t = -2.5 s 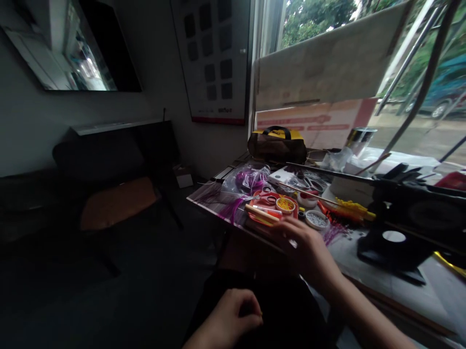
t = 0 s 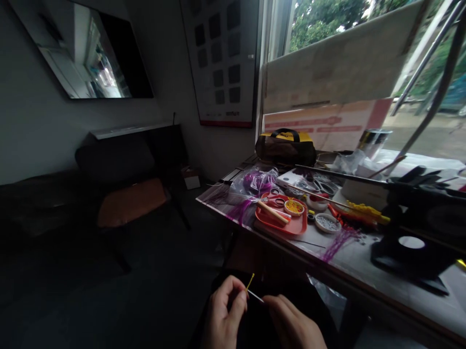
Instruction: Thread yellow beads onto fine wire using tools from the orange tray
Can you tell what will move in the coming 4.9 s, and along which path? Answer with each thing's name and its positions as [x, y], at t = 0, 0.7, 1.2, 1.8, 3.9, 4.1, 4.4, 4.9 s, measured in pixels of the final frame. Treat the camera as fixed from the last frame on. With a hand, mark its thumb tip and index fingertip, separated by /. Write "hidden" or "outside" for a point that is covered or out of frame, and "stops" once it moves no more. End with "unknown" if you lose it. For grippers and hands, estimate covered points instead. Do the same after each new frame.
wooden dowel: [273, 212] [273, 212] [283, 211] [256, 294] hidden outside outside [245, 329]
needle tool with yellow-green handle: hidden [270, 287] [294, 279] [299, 281] [260, 322] [259, 318] [257, 309] [322, 278]
fine wire with yellow bead: [250, 283] [267, 298] [294, 287] [298, 297] outside outside outside [283, 319]
left hand: [244, 288]/[245, 302] [258, 302]/[263, 298] [275, 209]/[281, 212] [275, 317]/[269, 304] unknown

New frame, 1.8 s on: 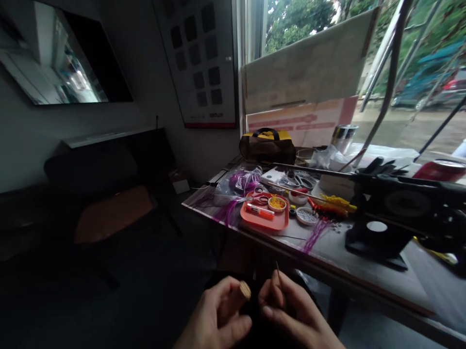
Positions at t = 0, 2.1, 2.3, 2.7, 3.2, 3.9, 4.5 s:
wooden dowel: [235, 300] hidden outside outside [232, 336] [257, 213] [257, 213]
needle tool with yellow-green handle: [279, 280] [247, 326] [247, 321] [245, 313] [301, 274] [282, 236] [246, 218]
fine wire with yellow bead: [279, 296] outside outside outside [268, 319] [277, 262] [238, 249]
right hand: [262, 307]/[277, 309] [242, 330]/[259, 340] [242, 330]/[259, 344] [240, 314]/[255, 333] [300, 281]/[309, 298] [283, 245]/[278, 248] [254, 220]/[247, 209]

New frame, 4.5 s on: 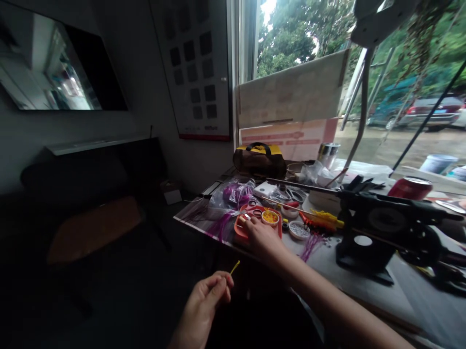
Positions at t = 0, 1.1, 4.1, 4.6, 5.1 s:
needle tool with yellow-green handle: [242, 233] [250, 238] stops
orange lighter: [257, 226] [257, 226] [257, 226] [257, 226] [250, 220]
fine wire with yellow bead: [234, 269] [229, 294] [208, 329] [208, 319] [210, 320]
left hand: [225, 278]/[226, 298] [213, 277]/[213, 283] [203, 314]/[198, 341] [204, 312]/[202, 340] [207, 309]/[206, 338]
right hand: [250, 235]/[242, 224] [245, 207]/[245, 202] unknown

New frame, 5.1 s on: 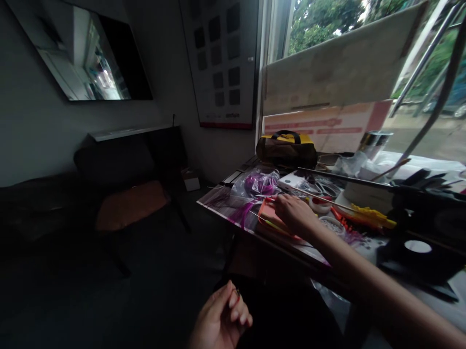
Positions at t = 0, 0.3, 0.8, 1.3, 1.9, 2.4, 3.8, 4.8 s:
orange lighter: [275, 207] [254, 289] [256, 303] [257, 303] [258, 303] [259, 302] [254, 293] [255, 291]
fine wire with yellow bead: [237, 292] [238, 298] [248, 306] [248, 307] [250, 307] [250, 307] [245, 301] [243, 304]
left hand: [235, 281]/[232, 306] [235, 289]/[233, 313] [244, 297]/[242, 323] [244, 295]/[240, 322] [247, 296]/[244, 322] [247, 294]/[243, 319] [242, 288]/[238, 314] [240, 290]/[235, 317]
right hand: [276, 210]/[274, 212] [259, 291]/[253, 301] [253, 283]/[259, 330] [253, 287]/[258, 334] [254, 285]/[257, 326] [256, 286]/[253, 334] [251, 279]/[249, 308] [256, 276]/[252, 318]

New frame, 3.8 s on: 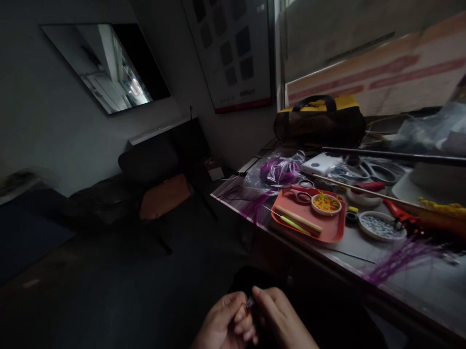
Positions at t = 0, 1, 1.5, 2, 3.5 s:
orange lighter: [252, 303] [250, 304] [250, 298] hidden [284, 206]
fine wire with yellow bead: [245, 307] [242, 310] [235, 316] [245, 292] [264, 289]
left hand: [241, 295]/[239, 318] [238, 297]/[235, 321] [228, 300]/[225, 328] [234, 284]/[238, 310] [248, 285]/[263, 305]
right hand: [252, 285]/[254, 311] [256, 285]/[255, 323] [254, 285]/[251, 313] [311, 237]/[293, 223] [271, 280]/[279, 278]

